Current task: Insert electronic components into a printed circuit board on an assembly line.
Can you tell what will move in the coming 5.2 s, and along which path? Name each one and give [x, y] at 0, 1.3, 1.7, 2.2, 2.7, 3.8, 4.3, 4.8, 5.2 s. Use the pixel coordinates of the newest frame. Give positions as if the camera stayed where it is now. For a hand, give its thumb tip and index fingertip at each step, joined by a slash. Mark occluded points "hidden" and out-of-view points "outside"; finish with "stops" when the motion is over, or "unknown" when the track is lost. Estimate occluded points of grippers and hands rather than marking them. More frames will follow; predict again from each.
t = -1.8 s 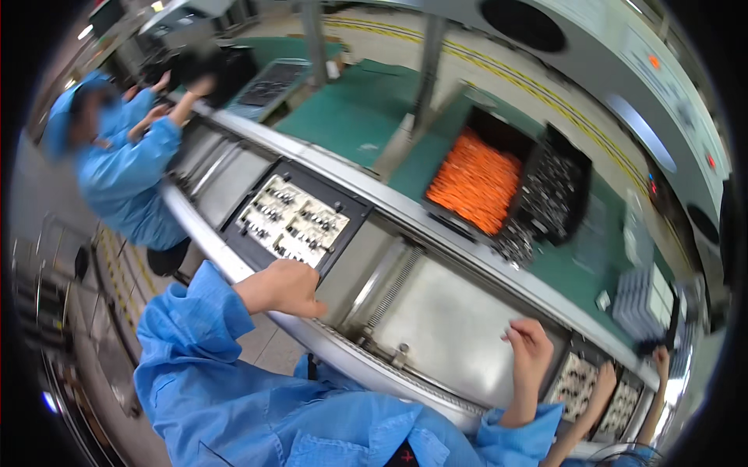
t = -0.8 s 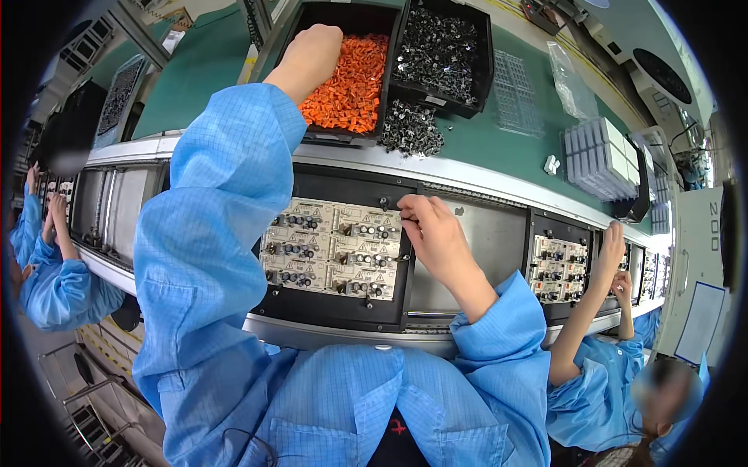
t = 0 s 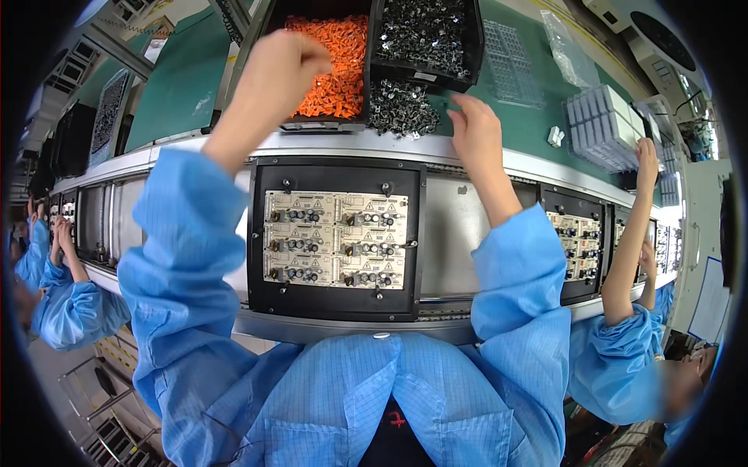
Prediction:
small orange component: [328, 68] hidden [372, 195] stops
small black and silver component: hidden [448, 222] [407, 220] [405, 216] hidden hidden hidden hidden hidden
small black and silver component: hidden hidden hidden hidden hidden [479, 167] [474, 241] [477, 246] [425, 242]
left hand: [322, 62]/[319, 60] [355, 194]/[351, 189] [309, 50]/[302, 41] [299, 47]/[296, 38] [300, 44]/[296, 40] [370, 229]/[366, 224] [368, 228]/[367, 221] [367, 230]/[364, 225] [317, 68]/[306, 61]
right hand: [454, 110]/[453, 97] [456, 228]/[448, 216] [419, 232]/[412, 213] [420, 229]/[410, 214] [438, 122]/[435, 105] [485, 171]/[486, 159] [478, 244]/[478, 236] [481, 247]/[484, 238] [435, 255]/[432, 242]

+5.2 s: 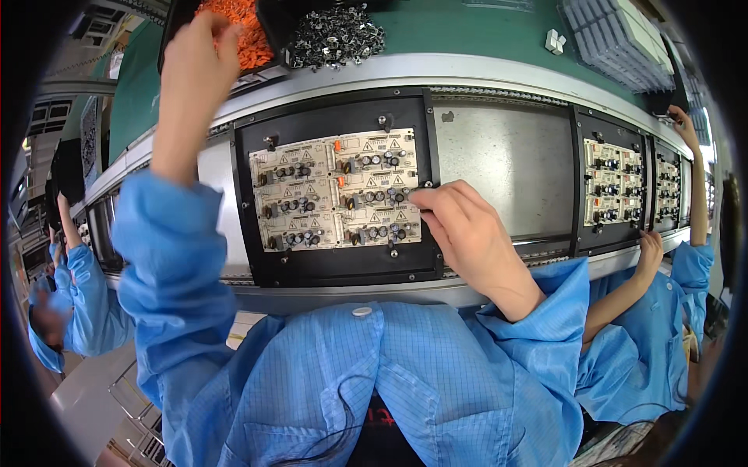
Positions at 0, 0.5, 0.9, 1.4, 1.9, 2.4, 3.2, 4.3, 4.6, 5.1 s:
small orange component: hidden hidden hidden hidden hidden hidden hidden hidden [266, 161] [282, 160]
small black and silver component: hidden hidden hidden hidden [367, 26] [409, 38] [369, 178] hidden hidden hidden
left hand: [233, 27]/[223, 24] [216, 13]/[206, 15] [223, 38]/[223, 32] [349, 237]/[350, 226] [357, 233]/[357, 222] [210, 27]/[202, 21] [205, 3]/[205, 4] [276, 173]/[276, 166] [283, 170]/[281, 161] [268, 107]/[259, 104]
right hand: [429, 216]/[420, 201] [426, 212]/[417, 197] [421, 70]/[412, 49] [375, 29]/[361, 15] [375, 28]/[368, 18] [413, 40]/[405, 26] [388, 174]/[378, 161] [401, 28]/[390, 17] [442, 50]/[429, 40] [423, 152]/[406, 133]

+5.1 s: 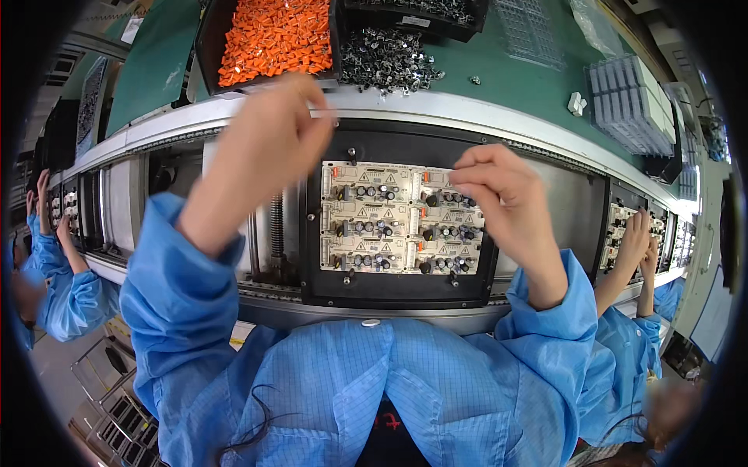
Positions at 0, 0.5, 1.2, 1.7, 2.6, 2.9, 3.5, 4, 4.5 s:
small orange component: hidden hidden hidden [344, 211] [363, 206] stops
small black and silver component: [450, 183] [402, 170] hidden hidden hidden hidden hidden hidden hidden
small black and silver component: hidden hidden [436, 68] [466, 105] [422, 211] [414, 195] hidden hidden hidden
left hand: [327, 115]/[314, 109] [268, 4]/[261, 11] [276, 39]/[275, 30] [341, 218]/[344, 209] [280, 45]/[268, 40] [265, 15]/[258, 19] [262, 17]/[254, 24] [360, 247]/[361, 232] [370, 250]/[374, 241]
right hand: [465, 189]/[456, 171] [416, 180]/[402, 162] [446, 74]/[440, 56] [476, 114]/[467, 95] [440, 227]/[430, 213] [435, 218]/[418, 197] [440, 73]/[435, 57] [436, 72]/[431, 61] [448, 70]/[443, 65]

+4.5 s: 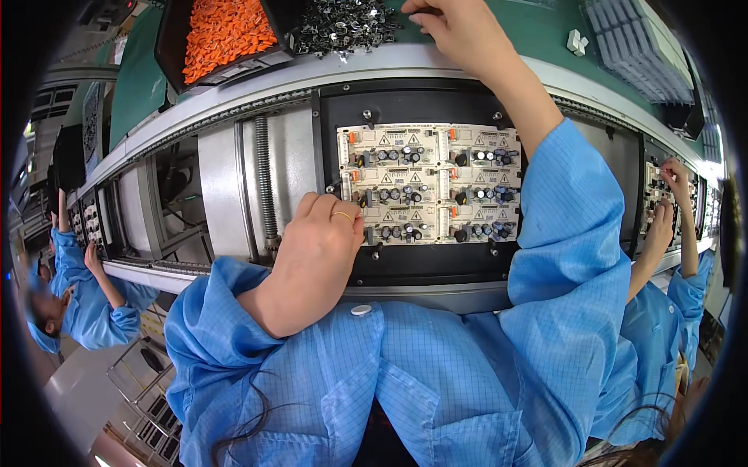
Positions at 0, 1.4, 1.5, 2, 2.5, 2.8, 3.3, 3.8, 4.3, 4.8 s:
black carrier with circuit board panel: [430, 184] [435, 183] [448, 175] [505, 180] [521, 173] stops
small orange component: [453, 211] [467, 201] [468, 200] hidden hidden hidden hidden hidden hidden hidden
small orange component: [352, 138] [369, 138] [383, 135] [461, 143] hidden hidden hidden hidden [490, 123] [490, 123]
small orange component: [354, 176] [374, 175] [389, 171] hidden hidden hidden hidden hidden hidden hidden
small orange component: [358, 219] [372, 212] [386, 208] hidden hidden hidden hidden hidden hidden hidden
small black and silver component: hidden hidden hidden hidden [355, 240] [355, 194] hidden hidden hidden hidden
left hand: [355, 226]/[357, 216] [310, 233]/[328, 206] [322, 236]/[341, 205] [404, 222]/[408, 184] [343, 234]/[363, 239] [329, 202]/[347, 203] [319, 71]/[326, 48] [329, 191]/[345, 171] [398, 147]/[409, 146] [325, 21]/[346, 2]
right hand: [423, 16]/[417, 11] [468, 173]/[455, 142] [477, 90]/[463, 58] [426, 80]/[401, 46] [374, 255]/[355, 252] [380, 206]/[368, 192] [402, 41]/[389, 6] [480, 209]/[487, 196] [524, 281]/[532, 279] [461, 231]/[465, 230]

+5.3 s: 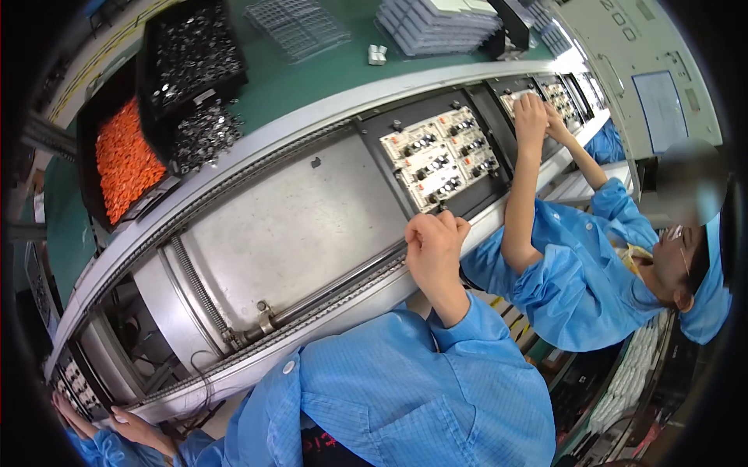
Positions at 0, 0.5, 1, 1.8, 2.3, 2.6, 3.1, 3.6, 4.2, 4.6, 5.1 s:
black carrier with circuit board panel: [79, 383] [79, 383] [79, 383] [103, 380] [155, 360] [211, 328] [235, 305] stops
small black and silver component: hidden hidden hidden [282, 95] [326, 303] [337, 278] [238, 258] [217, 251] hidden hidden hidden
left hand: [111, 407]/[110, 413] [141, 317]/[130, 325] [136, 435]/[130, 441] [155, 414]/[151, 411] [234, 408]/[237, 396] [297, 363]/[301, 359] [164, 189]/[160, 188] [133, 198]/[132, 187] [182, 289]/[183, 284] [187, 281]/[185, 273] [192, 278]/[191, 271]
right hand: [418, 234]/[412, 237] [517, 191]/[512, 160] [278, 118]/[268, 107] [294, 99]/[276, 90] [341, 296]/[322, 295] [346, 278]/[333, 273] [252, 259]/[228, 254] [246, 252]/[215, 246] [285, 106]/[269, 94] [291, 95]/[279, 83] [321, 125]/[300, 113]

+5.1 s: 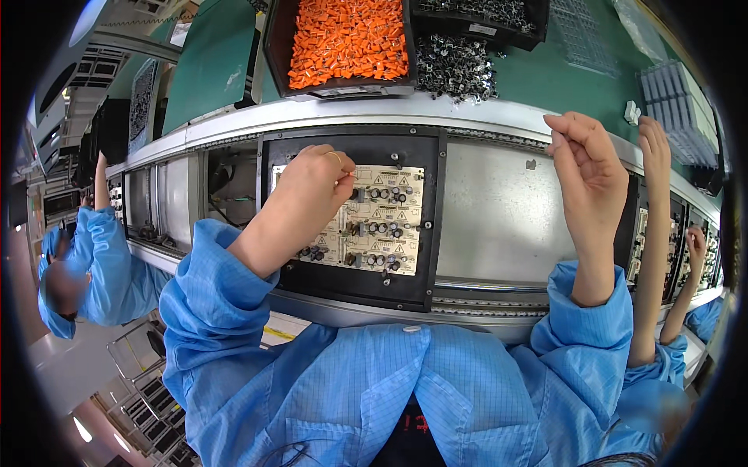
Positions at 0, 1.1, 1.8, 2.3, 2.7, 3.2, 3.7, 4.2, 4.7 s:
small orange component: [352, 174] [374, 174] stops
small orange component: hidden hidden hidden [370, 210] [372, 207] [382, 205] [391, 204] stops
small black and silver component: hidden hidden hidden hidden [532, 95] [511, 201] [435, 228] [431, 227] hidden
left hand: [347, 178]/[348, 171] [328, 29]/[325, 32] [350, 189]/[356, 174] [367, 216]/[369, 203] [369, 214]/[369, 205] [375, 192]/[366, 186] [350, 25]/[344, 27] [356, 18]/[352, 20] [340, 4]/[338, 7]
right hand: [556, 142]/[548, 121] [429, 218]/[416, 204] [506, 72]/[496, 54] [517, 71]/[509, 56] [536, 97]/[528, 84] [524, 209]/[516, 196] [451, 247]/[438, 227] [449, 245]/[436, 226] [502, 124]/[498, 107]

